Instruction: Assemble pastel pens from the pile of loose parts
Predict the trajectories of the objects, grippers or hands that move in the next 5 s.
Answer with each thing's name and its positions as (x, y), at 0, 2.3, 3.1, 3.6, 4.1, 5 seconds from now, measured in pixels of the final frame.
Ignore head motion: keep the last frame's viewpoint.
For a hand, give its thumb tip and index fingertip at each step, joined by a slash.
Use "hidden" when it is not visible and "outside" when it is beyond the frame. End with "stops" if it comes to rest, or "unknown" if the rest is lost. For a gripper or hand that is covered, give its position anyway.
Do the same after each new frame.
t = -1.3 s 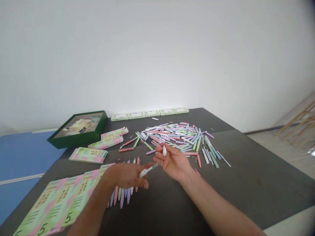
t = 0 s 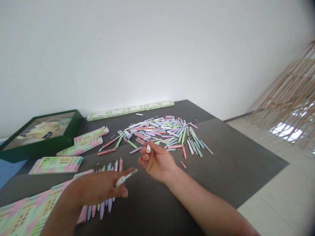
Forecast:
white pen barrel with refill: (125, 178) hidden (140, 177) stops
white tapered pen barrel half: (149, 149) (140, 172) (147, 171) (148, 166) (149, 169) (147, 171)
right hand: (149, 140)/(146, 145) (136, 176)/(136, 171) (145, 173)/(152, 175) (148, 168)/(150, 166) (149, 172)/(148, 169) (146, 177)/(144, 164)

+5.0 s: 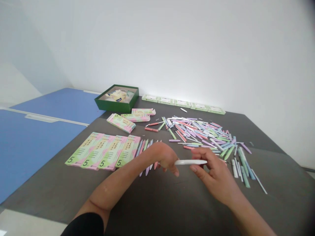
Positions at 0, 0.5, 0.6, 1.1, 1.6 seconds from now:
white tapered pen barrel half: (196, 162) (199, 160) (203, 160) (217, 161) (213, 163)
left hand: (178, 178)/(174, 172) (170, 173)/(171, 169) stops
right hand: (193, 166)/(194, 154) (197, 161)/(195, 159) (202, 161)/(199, 159) (222, 164)/(212, 161) (222, 166)/(210, 162)

